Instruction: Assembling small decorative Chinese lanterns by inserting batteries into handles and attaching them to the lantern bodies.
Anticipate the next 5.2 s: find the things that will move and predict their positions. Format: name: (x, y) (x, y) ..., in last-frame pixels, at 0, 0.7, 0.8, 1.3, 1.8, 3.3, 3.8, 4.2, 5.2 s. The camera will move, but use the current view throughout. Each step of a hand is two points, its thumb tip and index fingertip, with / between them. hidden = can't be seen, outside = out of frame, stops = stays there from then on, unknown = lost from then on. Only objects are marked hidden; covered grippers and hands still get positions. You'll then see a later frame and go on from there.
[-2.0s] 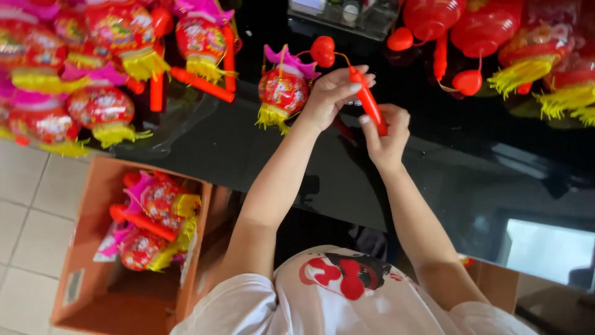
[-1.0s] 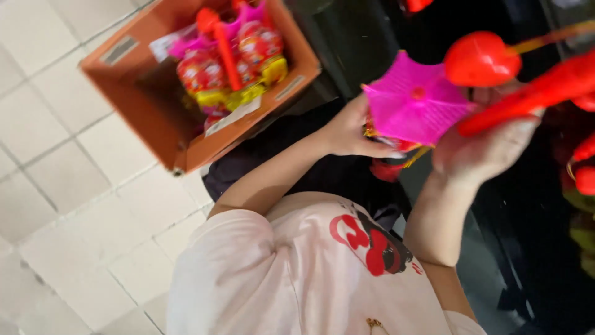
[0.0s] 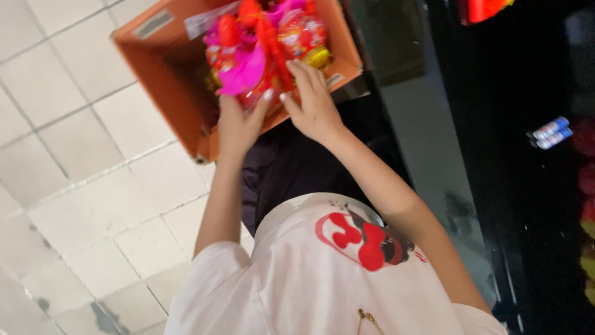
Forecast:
red lantern with pink roof: (253, 79) (255, 93) stops
red lantern with pink roof: outside outside outside outside outside outside outside outside (587, 257)
left hand: (269, 95)/(242, 82) (409, 87)/(408, 24) (513, 40)/outside outside outside (374, 166)/(377, 177) (499, 215)/(544, 206) outside outside
right hand: (285, 94)/(289, 63) (484, 73)/(518, 57) (512, 79)/(541, 69) (592, 84)/(578, 65) outside/(592, 62) outside outside outside outside

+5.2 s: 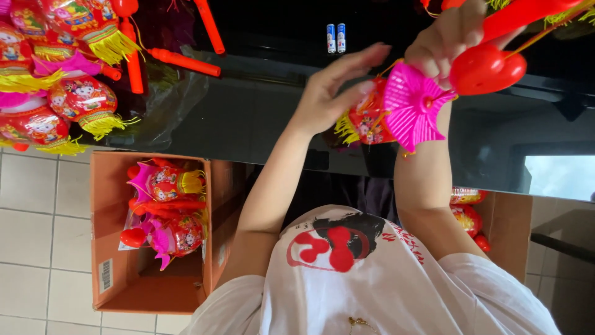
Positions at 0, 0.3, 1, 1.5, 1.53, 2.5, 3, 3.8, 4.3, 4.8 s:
red lantern with pink roof: (381, 112) (376, 109) (321, 45) (320, 40) (323, 44) (374, 21) (360, 29) (369, 24) (365, 28) (336, 35)
red lantern handle tube: (521, 14) (491, 14) (394, 30) (380, 44) (381, 43) (414, 39) (406, 40) (415, 39) (411, 41) (369, 63)
left hand: (368, 85)/(379, 55) (355, 80)/(364, 77) (324, 79)/(312, 25) (308, 63)/(322, 27) (311, 66)/(323, 30) (338, 84)/(343, 80) (330, 52)/(323, 53) (353, 75)/(356, 74) (352, 67)/(354, 56) (344, 62)/(316, 20)
right hand: (521, 28)/(474, 47) (491, 24)/(451, 42) (397, 45)/(388, 23) (379, 49)/(366, 34) (375, 51)/(365, 29) (388, 44)/(394, 16) (368, 51)/(391, 16) (375, 44)/(402, 13) (371, 45)/(395, 14) (336, 64)/(370, 28)

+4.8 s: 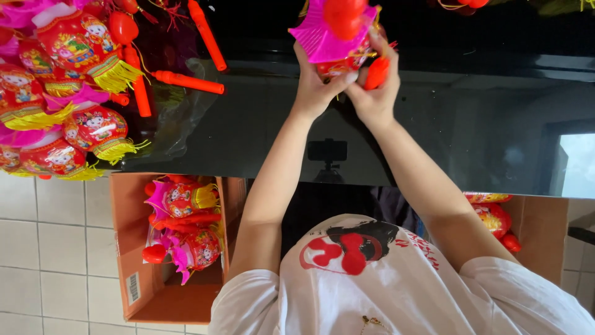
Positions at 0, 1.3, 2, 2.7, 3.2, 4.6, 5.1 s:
red lantern with pink roof: (339, 47) (317, 62) (324, 61) (322, 59) (321, 59) (326, 59) (361, 79)
red lantern handle tube: (377, 74) (385, 87) (380, 69) (384, 67) (384, 67) (388, 64) (413, 72)
left hand: (350, 75)/(317, 31) (296, 68)/(299, 72) (299, 65)/(316, 50) (298, 63)/(316, 50) (299, 66)/(313, 44) (310, 74)/(317, 46) (361, 114)/(360, 65)
right hand: (341, 78)/(376, 36) (360, 83)/(364, 76) (388, 64)/(365, 45) (392, 55)/(369, 54) (390, 55)/(367, 55) (395, 52)/(374, 52) (370, 100)/(396, 54)

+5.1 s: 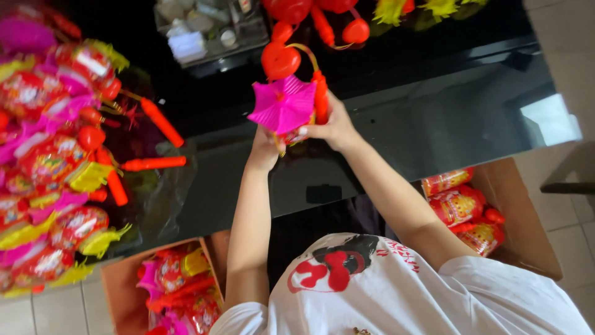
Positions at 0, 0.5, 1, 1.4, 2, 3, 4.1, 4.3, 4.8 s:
red lantern with pink roof: (286, 118) (306, 114) (297, 117) (310, 104) (295, 100) (299, 92) (282, 103) (279, 102) (271, 107)
red lantern handle tube: (321, 100) (344, 102) (341, 105) (358, 89) (337, 85) (342, 78) (320, 81) (313, 94) (320, 100)
left hand: (298, 144)/(284, 108) (310, 147)/(316, 140) (300, 146)/(292, 117) (289, 148)/(287, 132) (305, 159)/(312, 136) (282, 161)/(294, 141) (286, 131)/(259, 90) (286, 117)/(269, 88) (269, 118)/(269, 98)
right hand: (296, 132)/(303, 92) (316, 124)/(323, 105) (313, 130)/(321, 105) (325, 114)/(333, 84) (311, 108)/(316, 74) (317, 101)/(321, 71) (299, 110)/(302, 76) (300, 102)/(297, 80) (327, 89)/(307, 98)

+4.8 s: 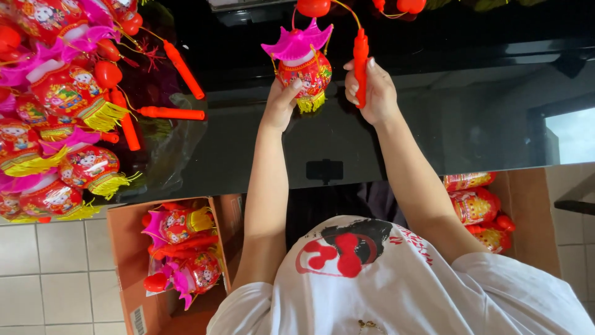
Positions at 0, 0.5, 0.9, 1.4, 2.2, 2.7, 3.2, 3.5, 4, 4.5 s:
red lantern with pink roof: (304, 71) (304, 75) (302, 78) (306, 79) (298, 120) (301, 131) (304, 107) (277, 113) (229, 94) (229, 94)
red lantern handle tube: (360, 72) (362, 73) (360, 74) (362, 74) (364, 85) (365, 94) (349, 100) (346, 99) (341, 104) (339, 84)
left hand: (301, 82)/(303, 61) (300, 84)/(301, 63) (299, 84)/(301, 62) (303, 89)/(300, 62) (320, 138)/(292, 98) (328, 142)/(292, 85) (295, 101)/(302, 92) (280, 106)/(265, 108) (330, 96)/(319, 79) (312, 74)/(312, 60)
right hand: (371, 59)/(346, 66) (370, 59)/(349, 69) (365, 64)/(347, 70) (368, 63)/(348, 73) (358, 115)/(353, 112) (367, 128)/(357, 108) (358, 86)/(336, 82) (350, 84)/(325, 86) (341, 92)/(325, 86) (349, 90)/(345, 82)

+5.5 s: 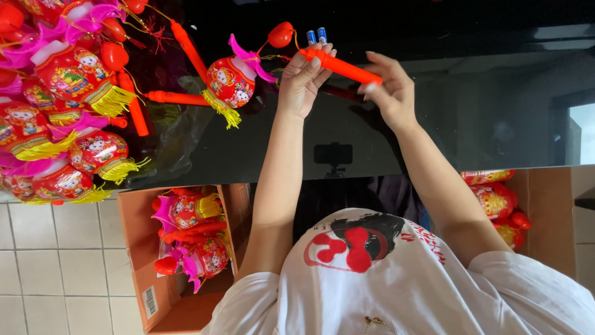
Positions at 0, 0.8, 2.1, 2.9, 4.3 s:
red lantern handle tube: (350, 71) (345, 73) (301, 64) (306, 65) (304, 67)
blue and white battery: (311, 38) (311, 38) (311, 38) (311, 38) (320, 27)
blue and white battery: (323, 35) (323, 35) (328, 40) (337, 46) hidden
left hand: (318, 61)/(319, 46) (312, 60)/(312, 49) (286, 46)/(296, 55) (293, 46)/(300, 56) (295, 46)/(298, 56)
right hand: (365, 83)/(366, 59) (354, 84)/(360, 66) (321, 58)/(328, 37) (334, 55)/(335, 47) (323, 34)/(319, 20)

